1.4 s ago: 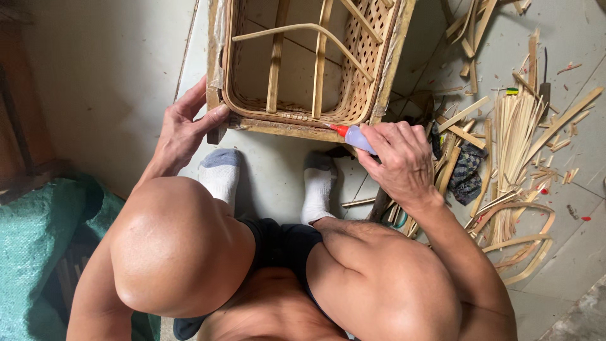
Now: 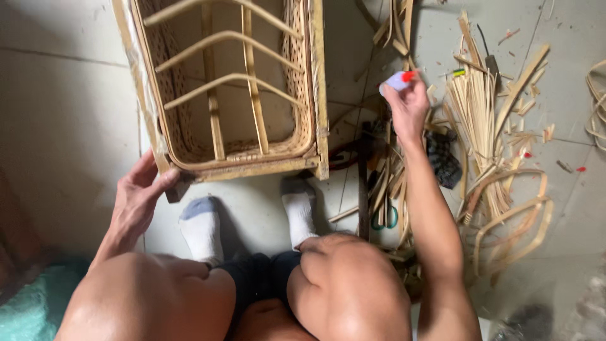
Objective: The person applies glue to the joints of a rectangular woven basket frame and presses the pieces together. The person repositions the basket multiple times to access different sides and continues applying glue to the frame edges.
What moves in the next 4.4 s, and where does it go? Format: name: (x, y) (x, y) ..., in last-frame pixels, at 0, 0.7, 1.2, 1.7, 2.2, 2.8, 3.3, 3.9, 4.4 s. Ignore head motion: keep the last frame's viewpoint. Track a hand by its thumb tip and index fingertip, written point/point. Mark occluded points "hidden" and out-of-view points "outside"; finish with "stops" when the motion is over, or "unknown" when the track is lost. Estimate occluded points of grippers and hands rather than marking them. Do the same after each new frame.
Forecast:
woven basket in wooden frame: (230, 76) (243, 54) (227, 62) (207, 39) (176, 35) (220, 59) (213, 86) stops
glue bottle with red nozzle: (399, 81) (391, 63) stops
hammer: (364, 185) (364, 185) (364, 185) (364, 185) (364, 185) (364, 185) (364, 185) (352, 196) (404, 208)
left hand: (175, 174)/(165, 142) outside outside outside outside (180, 164)/(181, 162) (231, 197)/(233, 177) (230, 222)/(230, 208) (269, 179)/(263, 142)
right hand: (389, 87)/(400, 77) (384, 70)/(403, 59) outside outside (313, 113)/(313, 88) (293, 158)/(296, 152) (356, 186)/(360, 180) (341, 216)/(353, 204) (391, 220)/(398, 211)

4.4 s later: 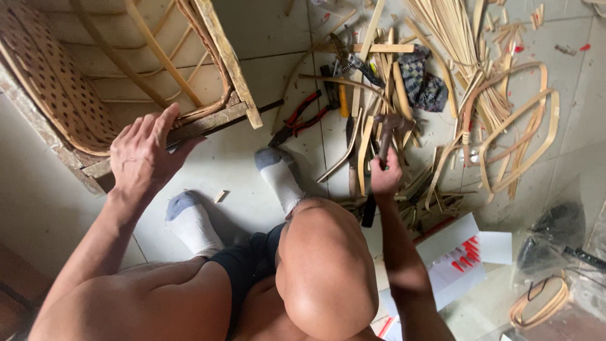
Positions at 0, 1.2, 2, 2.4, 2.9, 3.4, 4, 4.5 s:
woven basket in wooden frame: (123, 66) (150, 60) (138, 61) (148, 64) (141, 66) (154, 64) (154, 61) (167, 52)
hammer: (385, 144) (360, 155) (345, 154) hidden hidden hidden hidden hidden
dark-bladed knife: hidden hidden hidden (290, 99) (222, 125) (230, 130) (125, 166) (121, 183)
left hand: (203, 142)/(177, 102) (206, 143)/(189, 121) (186, 138)/(166, 108) (197, 135)/(188, 113) (185, 135)/(175, 101) (200, 137)/(197, 110) (54, 153)/(7, 134) (111, 152)/(80, 127)
right hand: (377, 161)/(382, 149) (356, 217)/(355, 208) (371, 175)/(366, 170) (296, 142)/(292, 107) (227, 137)/(229, 114) (244, 146)/(233, 121) (139, 186)/(113, 153) (119, 199)/(130, 172)

